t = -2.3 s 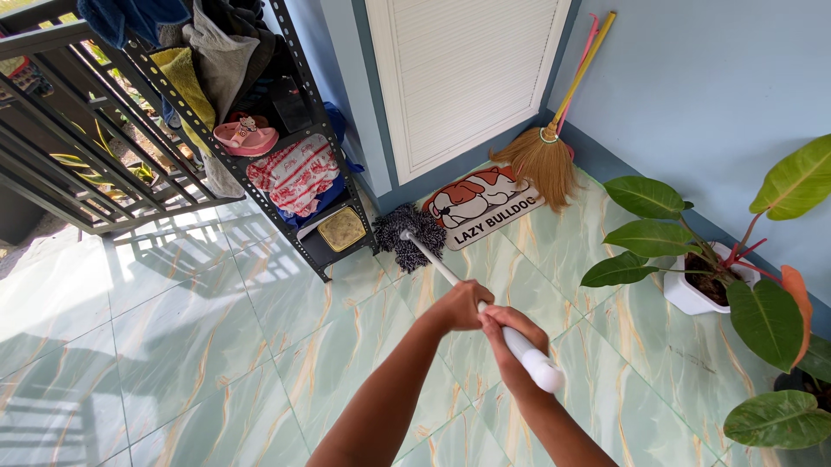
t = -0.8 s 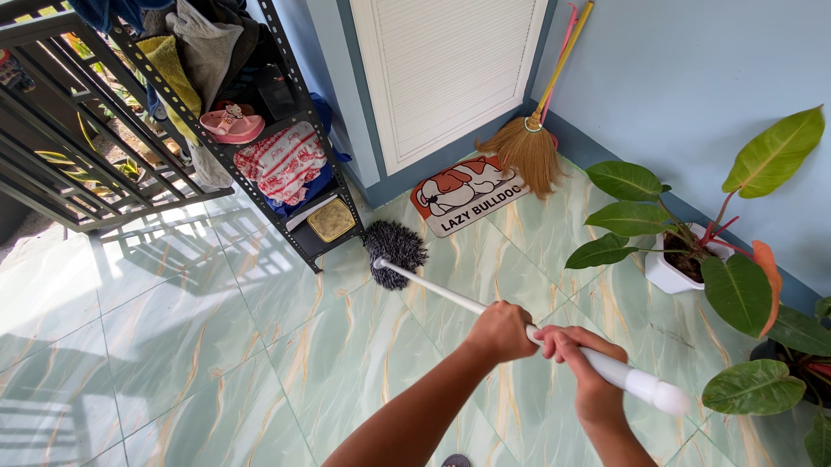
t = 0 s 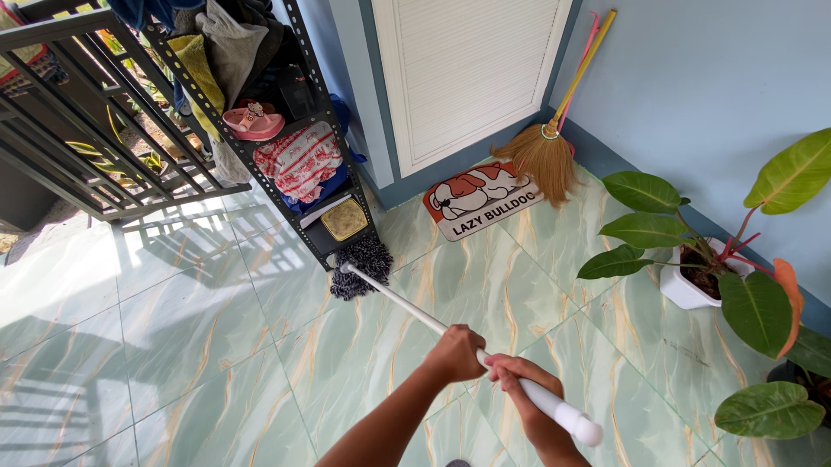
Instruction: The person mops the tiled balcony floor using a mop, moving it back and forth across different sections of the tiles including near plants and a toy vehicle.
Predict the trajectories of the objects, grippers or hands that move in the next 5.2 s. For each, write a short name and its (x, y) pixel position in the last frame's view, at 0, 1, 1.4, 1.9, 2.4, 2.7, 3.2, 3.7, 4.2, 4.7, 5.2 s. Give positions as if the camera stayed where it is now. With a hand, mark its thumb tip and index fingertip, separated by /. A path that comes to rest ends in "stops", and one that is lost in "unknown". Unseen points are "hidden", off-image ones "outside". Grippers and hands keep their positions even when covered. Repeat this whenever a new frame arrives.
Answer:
string mop with white handle: (418, 314) (509, 326) (475, 284) (439, 229) (475, 284) (481, 304) (503, 272) (514, 220) (465, 237) (379, 230) (468, 175)
left hand: (481, 361)/(475, 356) (587, 364)/(572, 360) (524, 327)/(517, 322) (477, 288)/(476, 281) (563, 357)/(556, 353) (577, 382)/(574, 378) (556, 358)/(560, 356) (544, 301)/(542, 301) (508, 327)/(502, 328) (428, 321)/(426, 322) (471, 260)/(470, 255)
right hand: (500, 368)/(493, 371) (659, 376)/(642, 392) (555, 341)/(549, 335) (493, 284)/(489, 288) (637, 356)/(608, 372) (674, 410)/(654, 447) (582, 369)/(577, 387) (541, 318)/(574, 289) (515, 396)/(471, 374) (320, 365)/(307, 341) (380, 219)/(374, 225)

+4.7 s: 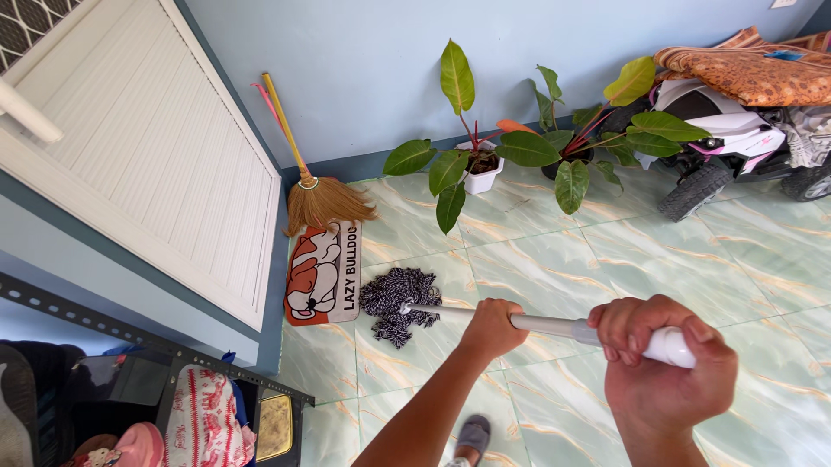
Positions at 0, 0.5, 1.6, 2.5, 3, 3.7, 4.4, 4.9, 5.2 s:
string mop with white handle: (453, 311) (397, 232) (410, 213) (408, 176) (429, 205) (391, 162) (421, 155) (419, 184) (467, 193)
left hand: (522, 320)/(519, 324) (445, 279)/(438, 279) (458, 264)/(452, 262) (451, 244)/(445, 238) (476, 265)/(474, 266) (431, 216)/(431, 217) (452, 213)/(452, 214) (472, 237)/(463, 239) (520, 255)/(511, 256)
right hand: (700, 328)/(641, 359) (452, 301)/(447, 313) (494, 260)/(480, 249) (478, 226)/(464, 216) (565, 294)/(540, 285) (447, 197)/(437, 189) (454, 198)/(447, 190) (521, 209)/(509, 203) (556, 238)/(548, 226)

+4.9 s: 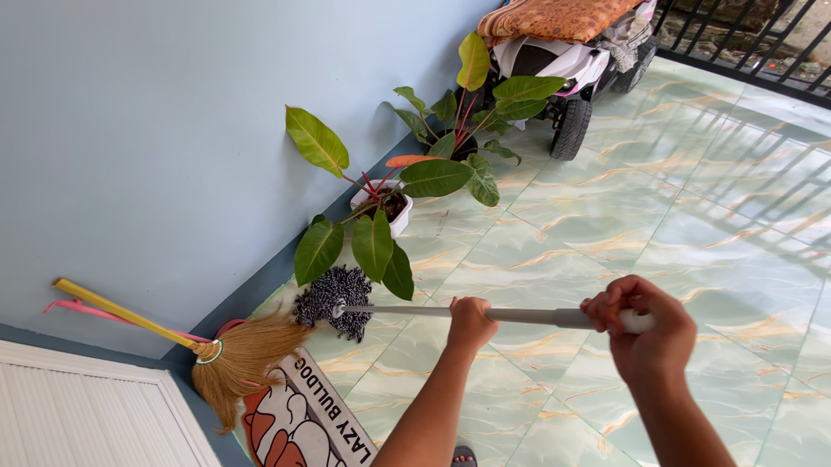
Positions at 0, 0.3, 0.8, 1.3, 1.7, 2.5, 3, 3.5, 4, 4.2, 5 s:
string mop with white handle: (418, 310) (483, 284) (517, 310) (503, 400) (597, 359) (567, 424) (661, 407) (740, 378) (711, 462) (697, 451) (661, 248)
left hand: (492, 314)/(486, 323) (554, 300)/(547, 308) (593, 317)/(583, 325) (572, 380)/(567, 390) (669, 357)/(655, 367) (639, 388)/(633, 406) (715, 379)/(713, 392) (793, 366)/(785, 377) (755, 396)/(745, 405) (727, 372)/(724, 388) (697, 233)/(692, 234)
right hand: (638, 296)/(615, 296) (740, 318)/(712, 307) outside/(806, 315) (816, 381)/(791, 378) outside outside outside outside outside outside outside

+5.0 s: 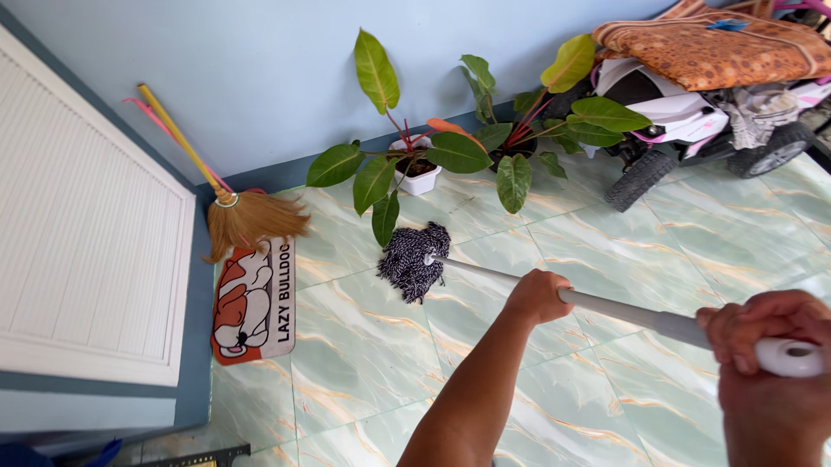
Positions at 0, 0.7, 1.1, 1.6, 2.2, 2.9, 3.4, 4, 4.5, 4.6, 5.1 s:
string mop with white handle: (491, 274) (466, 374) (470, 394) (486, 351) (320, 400) (318, 416) (320, 408) (305, 409) (342, 431) (350, 446) outside
left hand: (568, 298)/(568, 298) (533, 343)/(530, 346) (534, 353)/(525, 354) (565, 326)/(558, 327) (385, 386)/(384, 380) (383, 378)/(380, 381) (383, 376)/(380, 374) (363, 374)/(360, 368) (393, 357)/(386, 354) (398, 363)/(395, 361) (365, 430)/(361, 422)
right hand: (819, 325)/(751, 342) (735, 258)/(708, 275) (729, 266)/(704, 280) (767, 232)/(747, 267) (502, 342)/(478, 362) (479, 323)/(461, 355) (472, 318)/(459, 348) (444, 326)/(434, 356) (468, 249)/(455, 285) (480, 242)/(469, 286) (452, 366)/(443, 397)

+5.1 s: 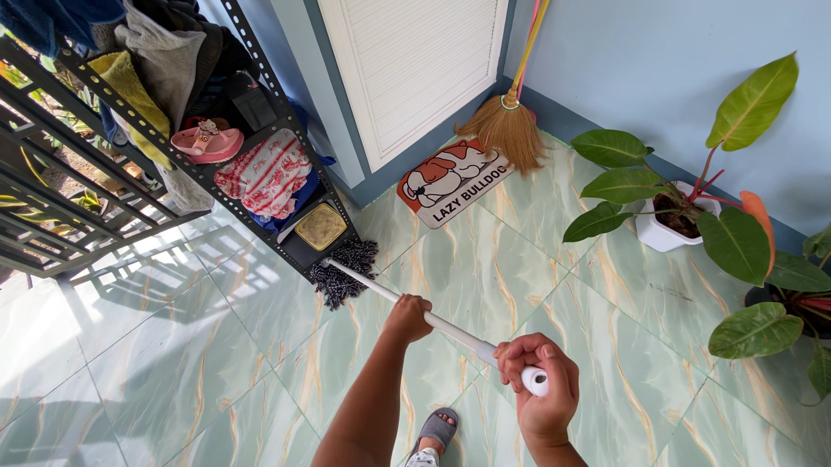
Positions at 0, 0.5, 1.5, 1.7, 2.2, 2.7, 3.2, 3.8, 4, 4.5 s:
string mop with white handle: (377, 288) (447, 330) (182, 426) (155, 412) (203, 359) (356, 425) (524, 460) (416, 437) (375, 435) (466, 455)
left hand: (427, 319)/(430, 312) (536, 350)/(535, 350) (301, 401)/(304, 398) (284, 387)/(287, 388) (299, 384)/(304, 380) (451, 444)/(453, 440) outside outside/(480, 465) (447, 450)/(441, 452) outside
right hand: (547, 349)/(512, 356) (821, 382)/(749, 385) (359, 401)/(328, 426) (311, 404)/(279, 430) outside outside outside outside outside outside

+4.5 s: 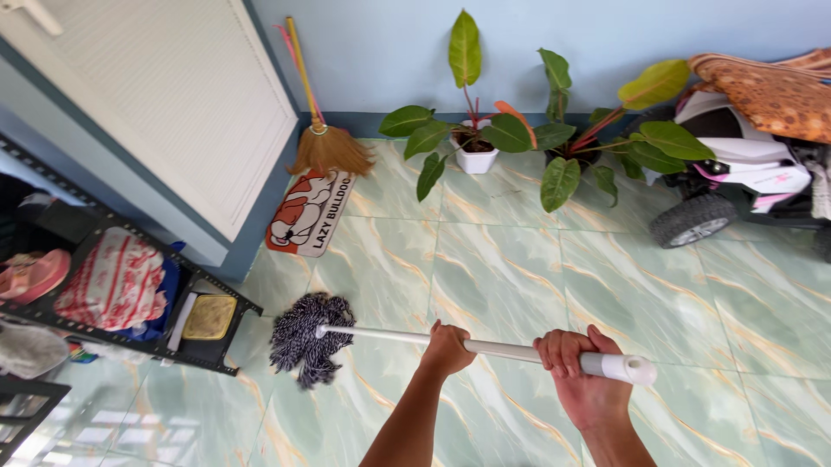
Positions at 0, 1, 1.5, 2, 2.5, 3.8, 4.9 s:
string mop with white handle: (396, 336) (552, 256) (406, 248) (384, 250) (469, 185) (462, 222) (703, 311)
left hand: (472, 346)/(467, 347) (622, 298)/(619, 302) (463, 278)/(459, 282) (440, 274)/(445, 274) (505, 240)/(510, 237) (513, 267)/(509, 271) (759, 388)/(752, 387)
right hand: (592, 328)/(585, 371) outside/(817, 348) (577, 237)/(561, 270) (542, 208)/(539, 235) (606, 208)/(588, 235) (660, 244)/(637, 272) outside

